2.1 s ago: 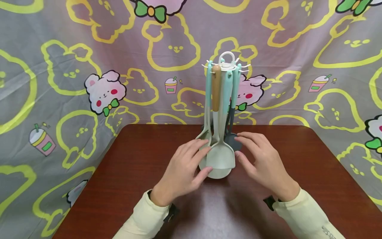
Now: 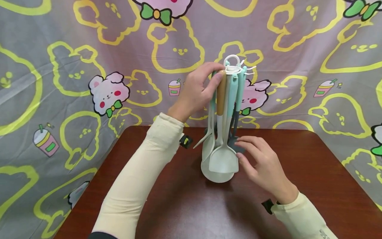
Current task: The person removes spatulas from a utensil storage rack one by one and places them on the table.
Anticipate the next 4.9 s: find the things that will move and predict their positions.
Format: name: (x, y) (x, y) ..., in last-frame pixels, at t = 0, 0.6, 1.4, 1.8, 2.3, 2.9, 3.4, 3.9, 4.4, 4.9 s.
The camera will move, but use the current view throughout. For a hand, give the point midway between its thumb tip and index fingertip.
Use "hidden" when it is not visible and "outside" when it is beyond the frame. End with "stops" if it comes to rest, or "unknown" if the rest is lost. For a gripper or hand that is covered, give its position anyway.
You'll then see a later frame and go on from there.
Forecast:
right hand: (236, 151) (236, 151) (234, 152) (234, 148) (233, 135) (233, 121) (226, 122) stops

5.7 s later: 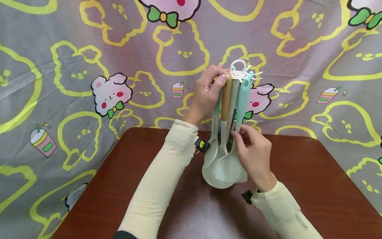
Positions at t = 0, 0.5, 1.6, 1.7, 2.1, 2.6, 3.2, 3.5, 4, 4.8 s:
white spatula with mint handle: (238, 129) (243, 133) (262, 140) (264, 140) (273, 141) (281, 141) (285, 139) (285, 138) (289, 139) (298, 146)
right hand: (234, 131) (238, 135) (259, 142) (261, 142) (271, 142) (279, 140) (283, 137) (283, 136) (287, 136) (295, 138)

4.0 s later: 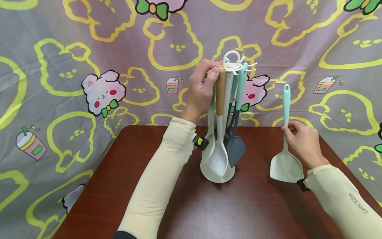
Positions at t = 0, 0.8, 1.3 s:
white spatula with mint handle: (286, 131) (295, 137) (301, 141)
right hand: (284, 128) (292, 130) (300, 133)

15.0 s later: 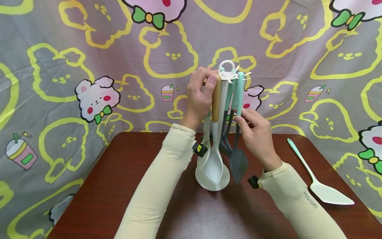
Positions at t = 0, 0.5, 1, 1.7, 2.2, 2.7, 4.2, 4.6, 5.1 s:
dark gray spatula with mint handle: (238, 126) (239, 127) (240, 127) (242, 126) (244, 127) (249, 127) (262, 140) (266, 142) (273, 151)
right hand: (235, 114) (236, 114) (237, 115) (240, 114) (243, 115) (247, 115) (258, 123) (262, 126) (268, 136)

